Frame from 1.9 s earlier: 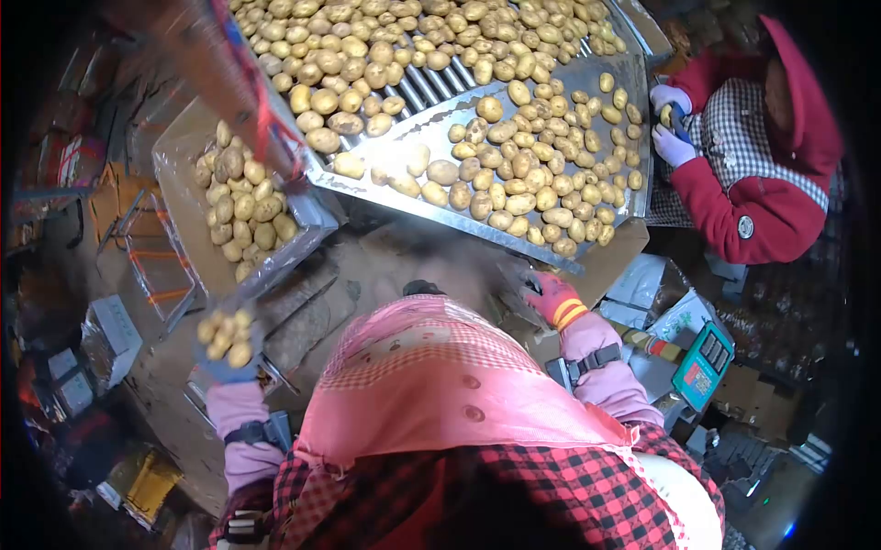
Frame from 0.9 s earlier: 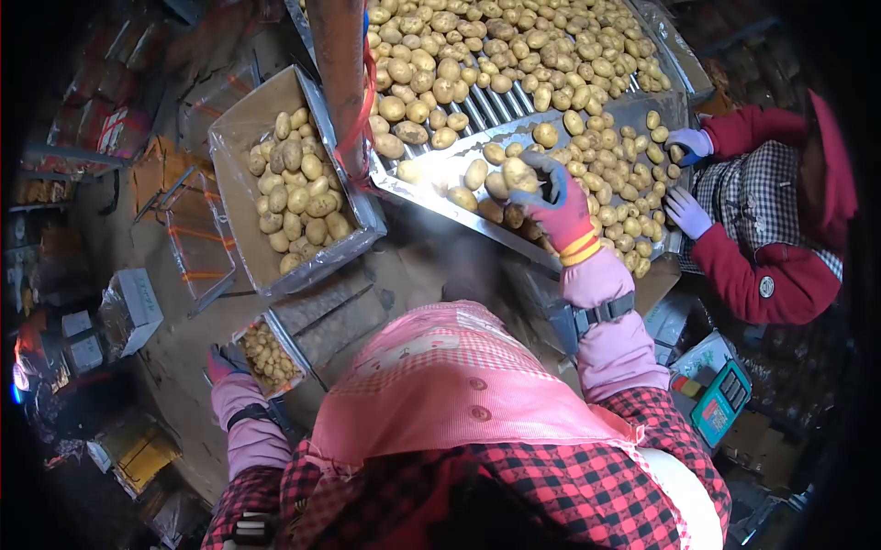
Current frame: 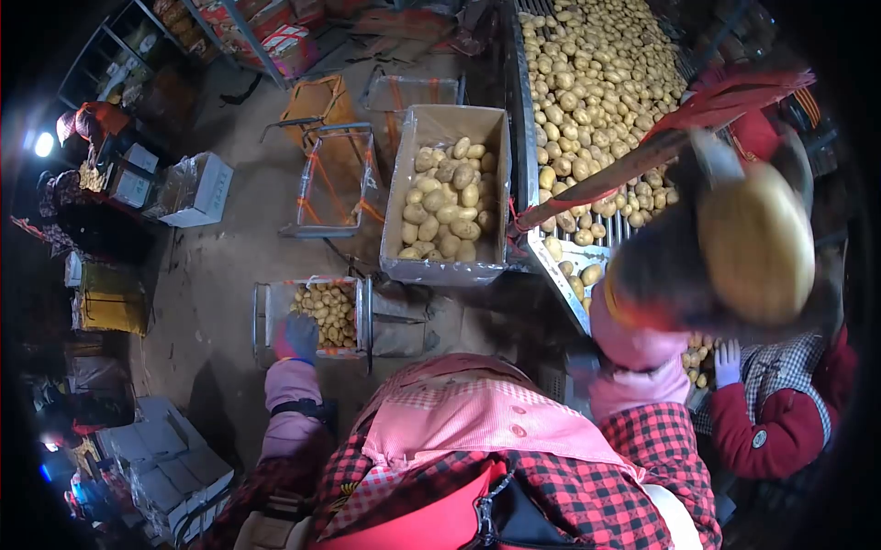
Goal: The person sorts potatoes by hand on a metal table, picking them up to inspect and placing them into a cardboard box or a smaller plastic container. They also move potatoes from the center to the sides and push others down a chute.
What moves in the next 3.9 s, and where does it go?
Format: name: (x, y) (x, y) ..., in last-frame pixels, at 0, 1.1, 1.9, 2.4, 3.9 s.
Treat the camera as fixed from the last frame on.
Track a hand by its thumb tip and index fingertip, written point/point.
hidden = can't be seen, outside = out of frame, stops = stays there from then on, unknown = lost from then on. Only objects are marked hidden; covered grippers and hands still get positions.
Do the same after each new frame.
large oval potato: (754, 245) hidden (480, 150) (432, 150) hidden
left hand: (287, 317)/(294, 305) (689, 260)/(731, 235) (479, 143)/(485, 136) (447, 153)/(448, 130) (487, 204)/(495, 208)
right hand: (580, 172)/(630, 108) (593, 424)/(605, 401) (602, 369)/(619, 350) (605, 368)/(621, 353) (601, 365)/(614, 353)

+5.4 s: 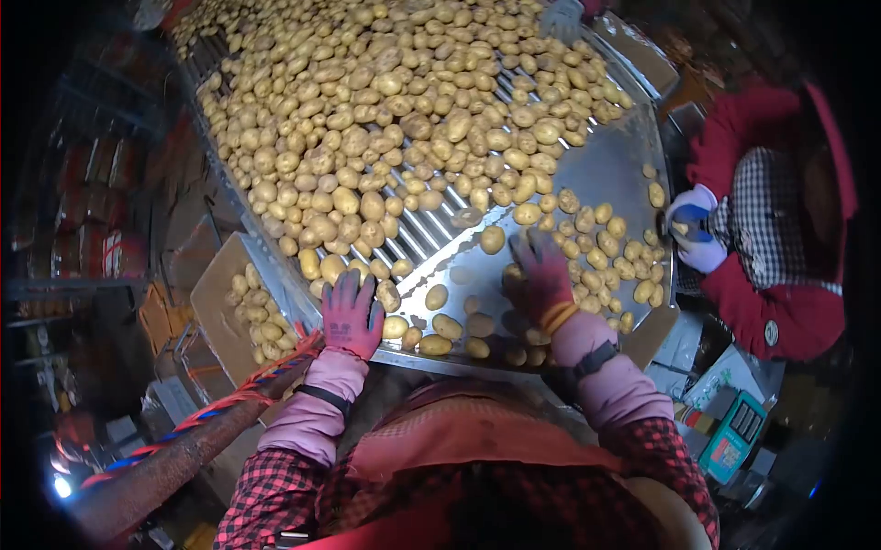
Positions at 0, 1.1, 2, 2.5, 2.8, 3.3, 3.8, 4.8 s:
pair of yellow potatoes: hidden hidden hidden (452, 329) (384, 389) (263, 406) hidden hidden
long blemished potato: hidden hidden hidden hidden (492, 276) (492, 276) (492, 276) (470, 265)
left hand: (378, 308)/(370, 278) (370, 307)/(365, 283) (369, 308)/(366, 283) (437, 319)/(453, 297) (368, 362)/(419, 357) (242, 392)/(258, 379) (277, 367)/(293, 353) (368, 361)/(395, 354)
right hand: (509, 273)/(516, 233) (445, 122)/(443, 126) (474, 210)/(470, 201) (504, 295)/(446, 299) (425, 363)/(391, 358) (430, 377)/(421, 377) (511, 363)/(499, 354) (473, 297)/(475, 255)

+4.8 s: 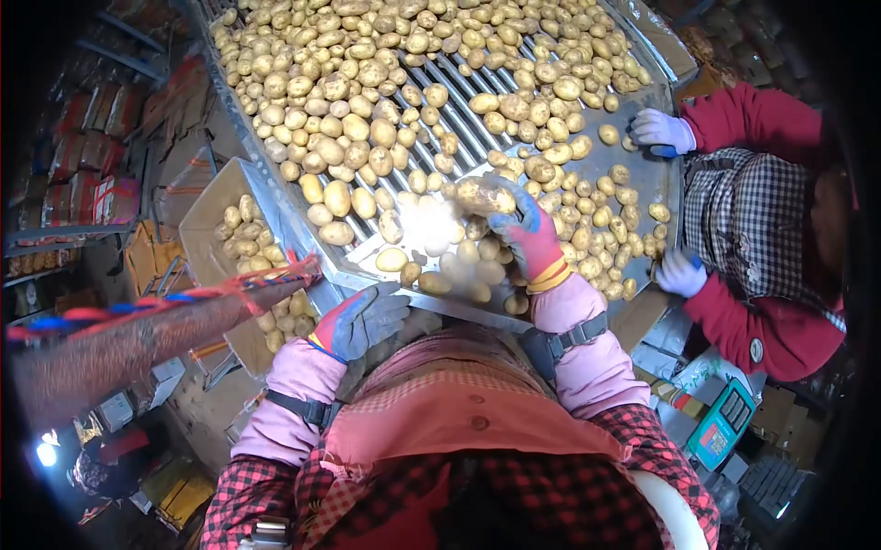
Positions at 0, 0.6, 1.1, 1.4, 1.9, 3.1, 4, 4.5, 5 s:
long blemished potato: (485, 195) (200, 261) hidden hidden hidden hidden hidden hidden hidden
handful of small potatoes: hidden hidden hidden hidden hidden hidden hidden (395, 256) (388, 239)
left hand: (367, 289)/(395, 286) (214, 296)/(215, 279) (335, 303)/(369, 305) (385, 274)/(412, 278) (415, 258)/(441, 265) (449, 235)/(456, 211) (398, 267)/(409, 248) (426, 250)/(427, 225) (412, 221)/(417, 203)
right hand: (489, 221)/(493, 182) (384, 355)/(383, 313) (518, 291)/(529, 267) (498, 245)/(499, 214) (588, 204)/(597, 187) (502, 141)/(506, 121) (415, 144)/(400, 107) (431, 147)/(419, 131) (405, 203)/(391, 174)

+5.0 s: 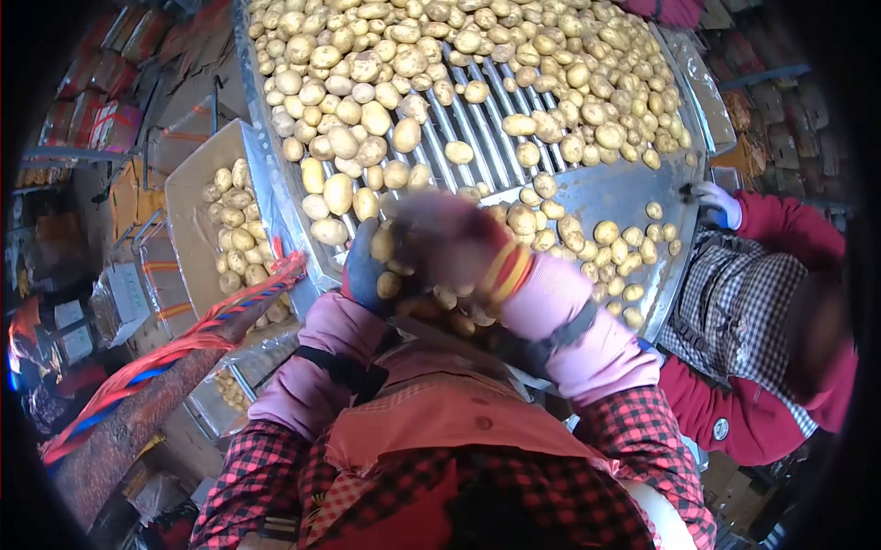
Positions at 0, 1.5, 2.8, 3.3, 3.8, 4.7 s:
handful of small potatoes: (387, 261) (375, 241) (343, 293) (338, 324) (345, 317) (411, 283)
left hand: (417, 249)/(426, 227) (355, 207)/(395, 199) (331, 267)/(359, 256) (336, 313)/(361, 289) (328, 292)/(369, 276) (444, 292)/(450, 271)
right hand: (415, 230)/(407, 194) (508, 94)/(500, 75) (445, 194)/(445, 191) (500, 292)/(501, 275) (458, 323)/(469, 309) (469, 300)/(474, 277)

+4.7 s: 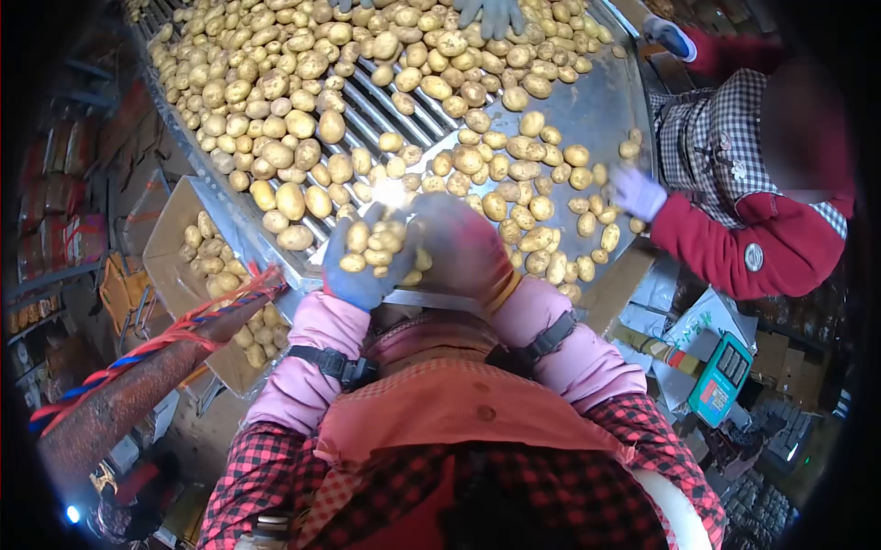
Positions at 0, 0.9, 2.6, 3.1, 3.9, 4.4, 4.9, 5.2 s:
handful of small potatoes: (373, 246) (328, 279) hidden hidden hidden hidden hidden hidden
oblong yellow potato: hidden hidden (403, 270) (360, 275) (192, 342) hidden hidden hidden
left hand: (404, 243)/(406, 224) (303, 267)/(328, 245) (380, 258)/(411, 251) (332, 261)/(378, 258) (198, 345)/(191, 342) (319, 335)/(331, 314) (432, 220)/(434, 193) (478, 277)/(475, 266)
right hand: (430, 242)/(425, 218) (441, 149)/(434, 127) (440, 229)/(438, 204) (457, 212)/(459, 206) (499, 323)/(499, 309) (512, 350)/(527, 331) (520, 373)/(521, 364) (545, 337)/(545, 315)

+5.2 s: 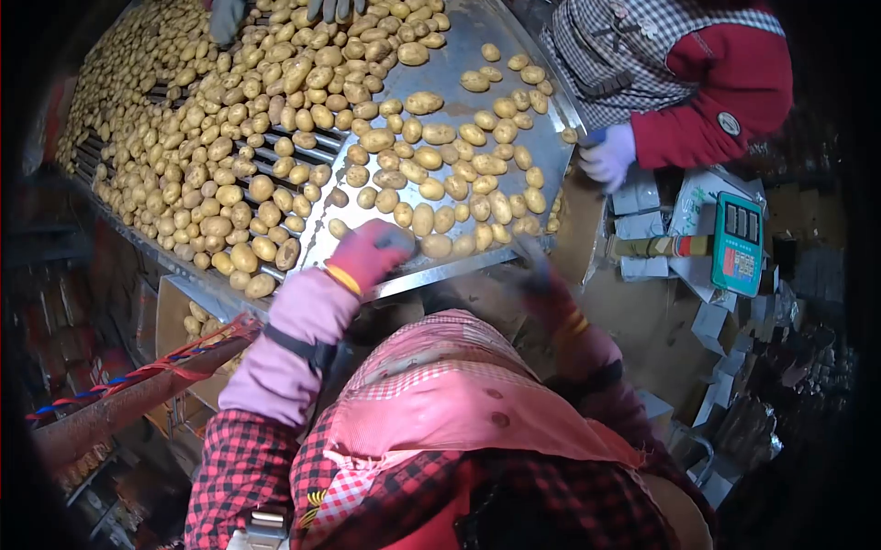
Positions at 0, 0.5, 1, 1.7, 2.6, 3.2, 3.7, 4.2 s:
handful of small potatoes: hidden hidden hidden (324, 275) (320, 272) (286, 261) (277, 277) (285, 276)
left hand: (406, 252)/(404, 243) (377, 329)/(374, 310) (369, 277)/(382, 263) (341, 272)/(348, 247) (299, 254)/(322, 239) (319, 246)/(308, 221) (293, 262)/(282, 239) (293, 267)/(292, 241)
right hand: (507, 282)/(499, 260) (523, 267)/(519, 237) (444, 224)/(444, 198) (394, 162)/(389, 146) (375, 232)/(348, 205) (312, 162)/(305, 134) (263, 72)/(261, 60) (317, 92)/(312, 81)

